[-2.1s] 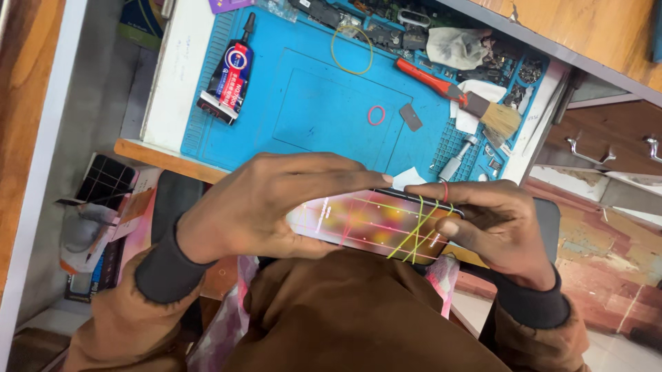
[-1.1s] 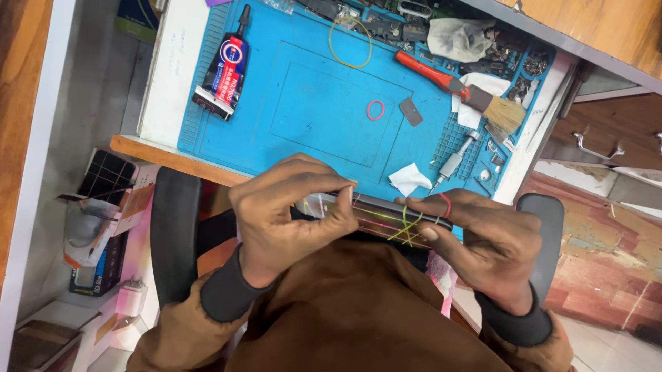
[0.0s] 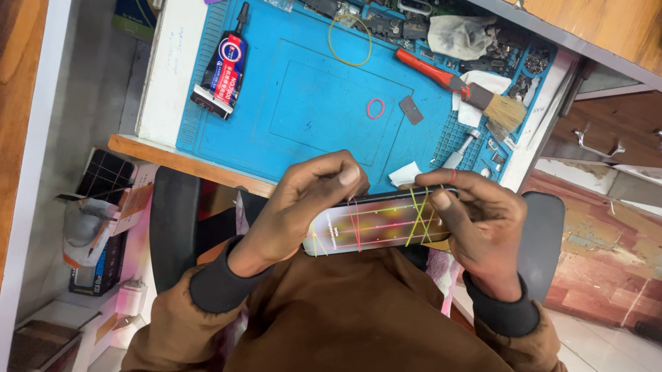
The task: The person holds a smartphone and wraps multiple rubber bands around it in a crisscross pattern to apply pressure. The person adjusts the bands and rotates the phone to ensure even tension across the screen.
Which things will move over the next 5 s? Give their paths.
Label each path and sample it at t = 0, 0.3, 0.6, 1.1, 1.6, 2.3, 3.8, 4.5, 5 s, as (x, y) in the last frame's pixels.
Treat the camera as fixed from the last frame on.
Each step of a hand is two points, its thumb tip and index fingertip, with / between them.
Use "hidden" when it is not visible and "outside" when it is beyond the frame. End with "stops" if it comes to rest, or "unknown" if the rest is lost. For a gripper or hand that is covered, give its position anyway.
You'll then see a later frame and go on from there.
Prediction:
smartphone wrapped in rubber bands: (379, 220) (382, 199) (384, 195) (384, 203) (381, 158) (433, 201) (371, 185) stops
pink rubber band: (454, 178) (460, 163) (459, 148) (400, 206) (421, 233) (501, 221) (377, 197) (378, 193) (374, 193)
left hand: (350, 172)/(348, 200) (372, 244)/(371, 171) (354, 231)/(390, 146) (370, 187)/(413, 175) (380, 219)/(378, 140) (422, 212)/(415, 164) (333, 206)/(324, 109) (344, 182)/(341, 105) (330, 175)/(322, 102)
right hand: (435, 196)/(425, 179) (443, 174)/(434, 157) (487, 168)/(456, 148) (399, 254)/(377, 181) (443, 298)/(417, 299) (429, 232)/(510, 97) (426, 175)/(368, 173) (430, 168)/(357, 171) (421, 171)/(355, 166)

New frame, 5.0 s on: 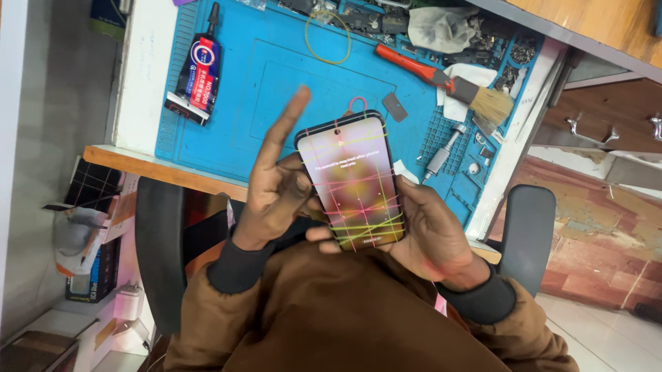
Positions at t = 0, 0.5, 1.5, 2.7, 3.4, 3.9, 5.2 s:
smartphone wrapped in rubber bands: (351, 182) (356, 181) (377, 219) (370, 186) (356, 184) (355, 186) (353, 191)
pink rubber band: (354, 194) (360, 193) (379, 226) (371, 196) (359, 196) (358, 198) (357, 202)
left hand: (307, 179)/(297, 103) (318, 175)/(327, 126) (328, 191)/(357, 158) (336, 204)/(329, 109) (337, 220)/(322, 109) (334, 206)/(319, 117) (330, 209)/(319, 120)
right hand: (400, 170)/(335, 167) (399, 163)/(341, 173) (431, 157)/(334, 195) (418, 160)/(341, 167) (406, 180)/(340, 168) (404, 178)/(332, 178) (405, 186)/(335, 178)

